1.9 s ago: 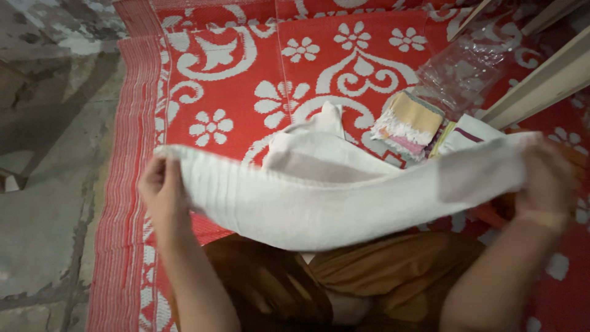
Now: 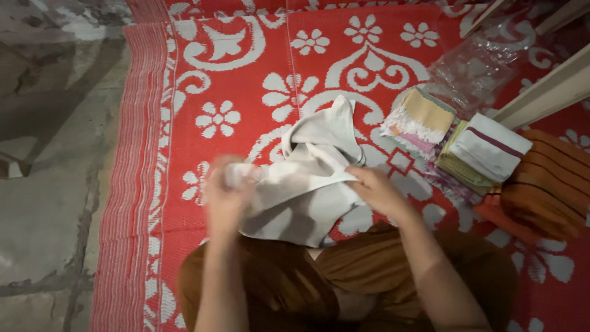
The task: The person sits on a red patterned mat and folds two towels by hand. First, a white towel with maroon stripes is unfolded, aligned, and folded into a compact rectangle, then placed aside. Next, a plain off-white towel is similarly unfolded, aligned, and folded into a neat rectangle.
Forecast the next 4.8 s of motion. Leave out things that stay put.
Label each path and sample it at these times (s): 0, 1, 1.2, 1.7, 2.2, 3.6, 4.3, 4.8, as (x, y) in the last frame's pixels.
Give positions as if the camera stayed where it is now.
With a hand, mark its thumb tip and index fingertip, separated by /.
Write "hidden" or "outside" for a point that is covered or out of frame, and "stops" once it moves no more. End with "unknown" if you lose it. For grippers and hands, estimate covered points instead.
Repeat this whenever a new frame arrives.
off-white towel: (304, 180) (295, 193) (289, 185) (310, 203) (316, 201) (318, 189) (289, 176) (299, 182)
left hand: (252, 175)/(243, 165) (228, 191)/(241, 187) (200, 159)/(215, 154) (332, 203)/(326, 166) (327, 198)/(320, 196) (283, 156)/(277, 139) (325, 177)/(326, 172) (337, 189)/(338, 182)
right hand: (350, 184)/(345, 174) (365, 173)/(358, 173) (371, 178)/(367, 171) (354, 191)/(344, 189) (362, 202)/(363, 204) (404, 166)/(401, 147) (357, 213)/(344, 204) (351, 185)/(362, 179)

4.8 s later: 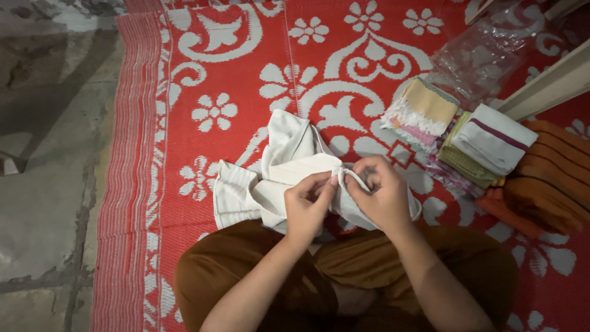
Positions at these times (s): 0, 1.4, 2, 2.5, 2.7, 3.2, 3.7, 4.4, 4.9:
off-white towel: (295, 173) (295, 177) (345, 177) (322, 176) (321, 175) (347, 154) (336, 170) (331, 173) (331, 176)
left hand: (334, 181)/(335, 174) (361, 201)/(350, 192) (318, 170)/(321, 163) (385, 212)/(368, 184) (379, 207)/(369, 191) (280, 151)/(278, 139) (273, 156)/(276, 145) (284, 153)/(281, 138) (290, 161)/(286, 153)
right hand: (348, 176)/(359, 170) (361, 175)/(361, 163) (471, 155)/(483, 160) (412, 159)/(425, 151) (401, 156)/(413, 146) (534, 133)/(545, 128) (451, 129)/(451, 116) (450, 136)/(440, 121) (460, 137)/(458, 132)

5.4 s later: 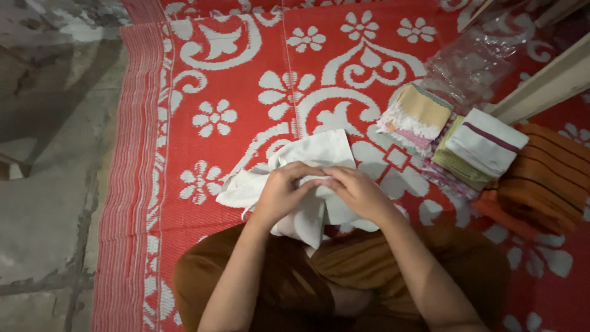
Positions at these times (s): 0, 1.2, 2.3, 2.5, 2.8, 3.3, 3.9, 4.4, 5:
off-white towel: (309, 198) (329, 189) (338, 185) (337, 185) (337, 184) (304, 183) (300, 190) (300, 189) (310, 182)
left hand: (317, 183)/(318, 171) (274, 176)/(273, 176) (300, 180)/(297, 174) (291, 176)/(292, 171) (278, 156)/(279, 154) (166, 141)/(170, 139) (186, 173)/(190, 166) (186, 177)/(182, 173) (165, 155)/(167, 143)
right hand: (322, 182)/(321, 170) (387, 148)/(386, 148) (411, 136)/(408, 138) (409, 137)/(409, 138) (408, 137)/(408, 138) (384, 197)/(395, 183) (377, 196)/(378, 186) (390, 181)/(392, 174) (429, 172)/(436, 158)

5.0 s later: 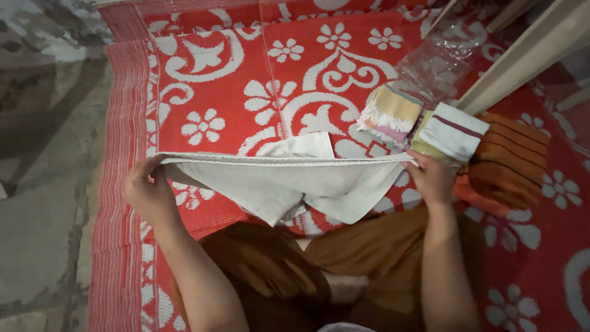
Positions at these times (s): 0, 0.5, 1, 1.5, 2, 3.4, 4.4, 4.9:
off-white towel: (297, 180) (290, 175) (268, 108) (322, 189) (324, 187) (365, 179) (378, 159) (379, 167)
left hand: (157, 166)/(159, 154) (142, 150)/(137, 140) outside (225, 143)/(223, 143) (226, 159)/(228, 157) (306, 192)/(302, 178) (237, 170)/(235, 159) (221, 182)/(216, 166)
right hand: (403, 163)/(408, 150) (434, 144)/(433, 134) (543, 67)/(542, 60) (444, 149)/(445, 142) (450, 154)/(445, 153) (467, 134)/(464, 126) (511, 83)/(513, 73) (515, 108)/(524, 102)

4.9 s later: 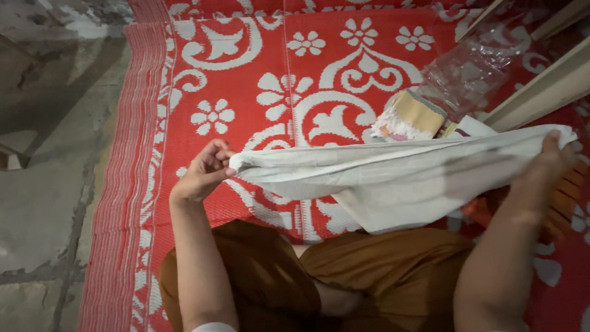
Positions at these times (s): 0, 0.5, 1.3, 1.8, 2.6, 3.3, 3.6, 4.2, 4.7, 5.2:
off-white towel: (396, 175) (386, 177) (322, 180) (311, 179) (291, 178) (299, 179) (307, 161) (313, 70) (301, 148) (291, 163)
left hand: (231, 170)/(227, 153) (221, 158)/(226, 149) (164, 145)/(163, 134) (167, 143)/(165, 132) (129, 153)/(124, 141) (119, 143)/(123, 129) (66, 108)/(87, 96) unknown
right hand: (554, 131)/(564, 125) (518, 130)/(517, 128) (443, 180)/(441, 171) (424, 193)/(409, 188) (416, 189)/(393, 185) (439, 169)/(432, 163) (515, 134)/(512, 126) (585, 6)/outside (498, 194)/(488, 185) (421, 134)/(421, 125)

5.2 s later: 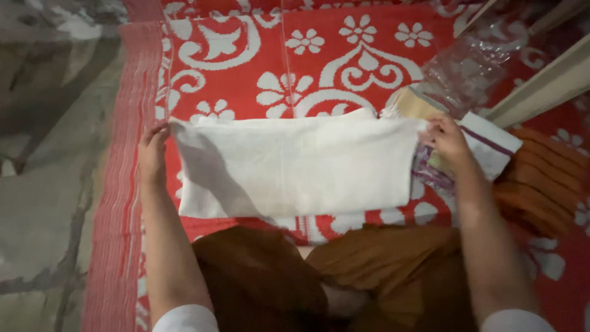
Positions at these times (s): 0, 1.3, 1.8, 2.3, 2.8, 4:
off-white towel: (297, 168) (290, 179) (280, 174) (278, 176) (302, 167) (309, 153)
left hand: (163, 132)/(166, 125) (199, 170)/(168, 170) (186, 160)/(171, 160) (190, 164)/(169, 164) (211, 160)/(197, 155) (191, 163)/(197, 158)
right hand: (431, 134)/(430, 124) (388, 137)/(384, 143) (379, 142)/(389, 139) (388, 118)/(402, 116) (388, 144)/(408, 128) (427, 153)/(428, 153)

